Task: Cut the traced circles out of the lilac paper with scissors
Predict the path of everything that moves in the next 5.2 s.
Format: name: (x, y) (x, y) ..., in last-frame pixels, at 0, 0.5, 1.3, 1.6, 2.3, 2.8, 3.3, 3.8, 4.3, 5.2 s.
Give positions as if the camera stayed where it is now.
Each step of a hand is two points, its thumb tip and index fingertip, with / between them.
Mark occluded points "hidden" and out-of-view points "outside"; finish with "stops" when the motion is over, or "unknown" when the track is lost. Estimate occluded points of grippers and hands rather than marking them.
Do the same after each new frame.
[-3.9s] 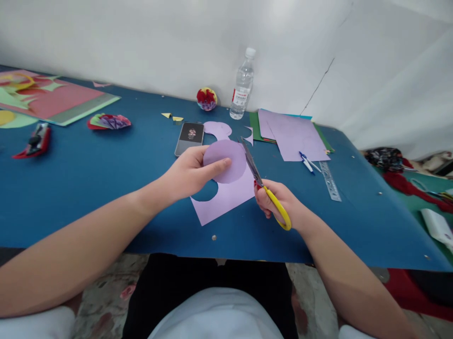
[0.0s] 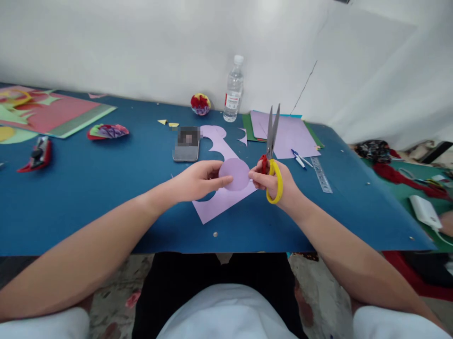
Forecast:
yellow and red handled scissors: (271, 162) (273, 157) (276, 151) (288, 147) (290, 153) (281, 155) (279, 154) (279, 154) (277, 155) (273, 158)
lilac paper circle: (234, 174) (246, 154) (256, 136) stops
lilac paper sheet with circular cutouts: (221, 195) (225, 175) (235, 167) (210, 137) (251, 158) (243, 161) (241, 163) stops
left hand: (235, 176)/(230, 179) (209, 175)/(206, 166) (216, 159)/(212, 163) (205, 135)/(198, 140) (224, 158)/(214, 164) (185, 145)/(177, 138) (187, 149)/(177, 138) (184, 146)/(177, 138) (189, 141)/(184, 138) (231, 160)/(234, 176)

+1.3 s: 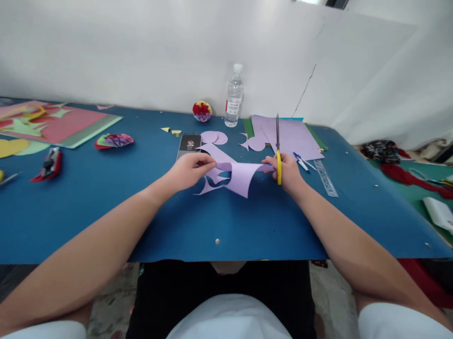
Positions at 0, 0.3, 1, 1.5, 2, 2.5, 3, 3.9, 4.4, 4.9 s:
yellow and red handled scissors: (278, 155) (290, 151) (292, 158) (283, 160) (281, 159) (280, 159) (279, 160) (275, 163) (267, 169) (270, 166)
lilac paper sheet with circular cutouts: (237, 173) (213, 144) (254, 164) (246, 167) (244, 169) (244, 169) (241, 169) (243, 169) (235, 184) (230, 171)
left hand: (217, 165)/(214, 170) (206, 143)/(199, 147) (225, 164)/(216, 171) (188, 152)/(180, 146) (189, 156)/(180, 146) (187, 153)/(180, 146) (191, 148)/(187, 145) (232, 167)/(236, 182) (238, 178)/(238, 182) (227, 166)/(228, 170)
right hand: (263, 157)/(270, 160) (275, 148)/(277, 155) (265, 164)/(267, 163) (262, 168)/(263, 159) (260, 168)/(262, 161) (259, 167)/(263, 161) (258, 168)/(260, 161) (253, 169)/(253, 162) (247, 176)/(248, 171) (255, 179)/(255, 174)

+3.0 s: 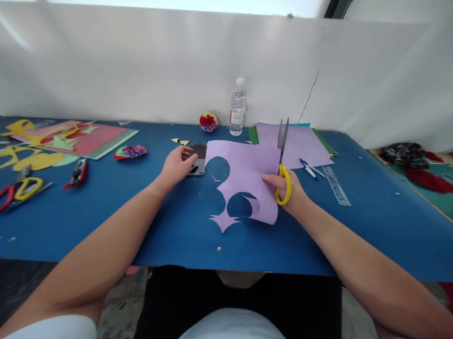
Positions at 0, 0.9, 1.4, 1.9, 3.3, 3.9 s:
yellow and red handled scissors: (282, 167) (278, 170) (270, 176) (272, 173) (259, 190) (254, 190)
lilac paper sheet with circular cutouts: (242, 176) (244, 177) (238, 192) (233, 179) (198, 153) (189, 125)
left hand: (197, 156)/(194, 154) (234, 175)/(239, 189) (240, 185)/(241, 189) (230, 173)/(232, 177) (199, 157)/(197, 163) (194, 140)/(192, 152)
right hand: (260, 175)/(263, 168) (255, 176)/(256, 169) (249, 183)/(251, 177) (257, 186)/(259, 181) (246, 194)/(258, 194) (242, 198)/(256, 197)

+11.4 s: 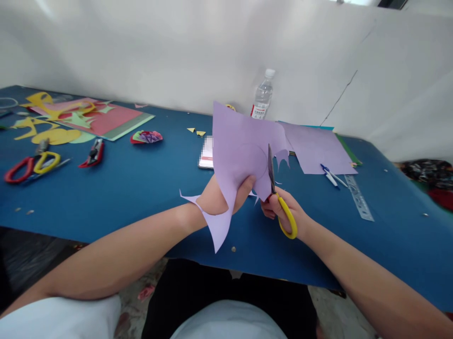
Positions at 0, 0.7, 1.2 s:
left hand: (257, 180)/(260, 170) (255, 181)/(257, 174) (261, 182)/(256, 185)

